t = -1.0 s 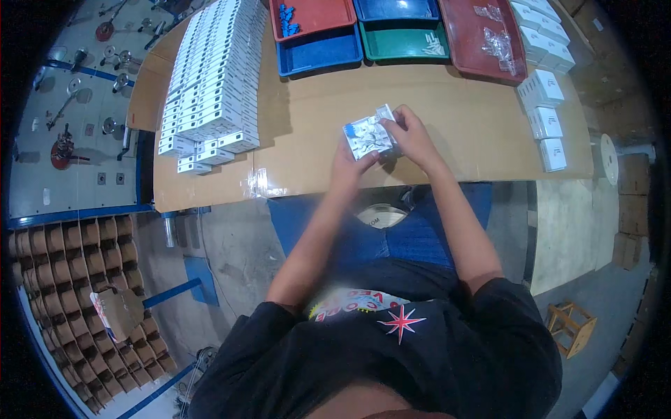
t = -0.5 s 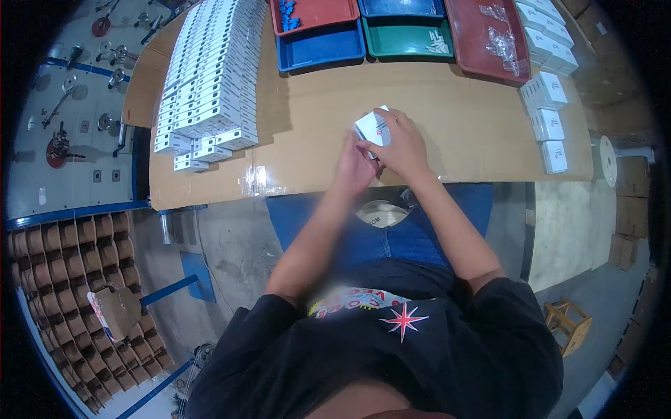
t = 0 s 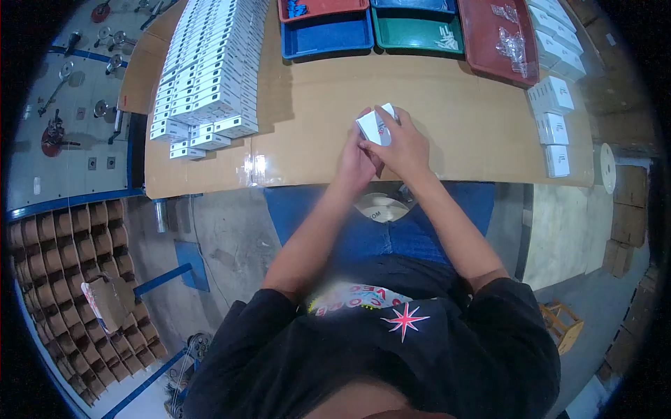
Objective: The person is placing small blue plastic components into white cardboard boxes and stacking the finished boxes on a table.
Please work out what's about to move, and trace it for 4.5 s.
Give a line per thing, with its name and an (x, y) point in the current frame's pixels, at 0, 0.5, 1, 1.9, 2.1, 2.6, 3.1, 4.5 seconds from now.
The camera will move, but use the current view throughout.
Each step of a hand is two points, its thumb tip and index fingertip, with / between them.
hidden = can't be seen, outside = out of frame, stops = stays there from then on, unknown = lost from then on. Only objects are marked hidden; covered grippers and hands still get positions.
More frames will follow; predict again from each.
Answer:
small white cardboard box: (376, 127) (376, 127) (380, 134) (378, 137) (378, 138) (378, 137) (391, 137) (391, 138)
left hand: (353, 122)/(370, 109) (354, 121)/(371, 109) (366, 124)/(373, 112) stops
right hand: (364, 144)/(377, 110) (365, 145)/(376, 110) (386, 121)/(391, 108) (386, 118)/(388, 120) (385, 120)/(387, 120) (385, 120)/(389, 120) (417, 109)/(407, 122) (418, 111)/(408, 124)

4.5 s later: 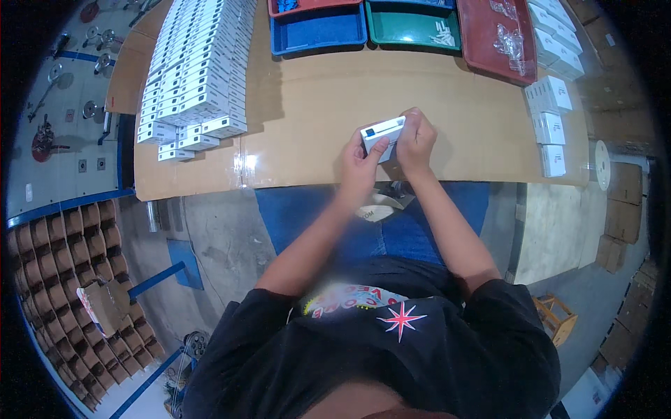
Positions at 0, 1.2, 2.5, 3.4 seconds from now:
small white cardboard box: (384, 137) (391, 132) (389, 124) (362, 109)
left hand: (386, 138)/(383, 126) (391, 141)/(390, 129) (378, 135)/(382, 126) (407, 208)/(401, 215)
right hand: (413, 110)/(402, 122) (422, 99)/(409, 120) (423, 99)/(419, 100) (370, 115)/(370, 105)

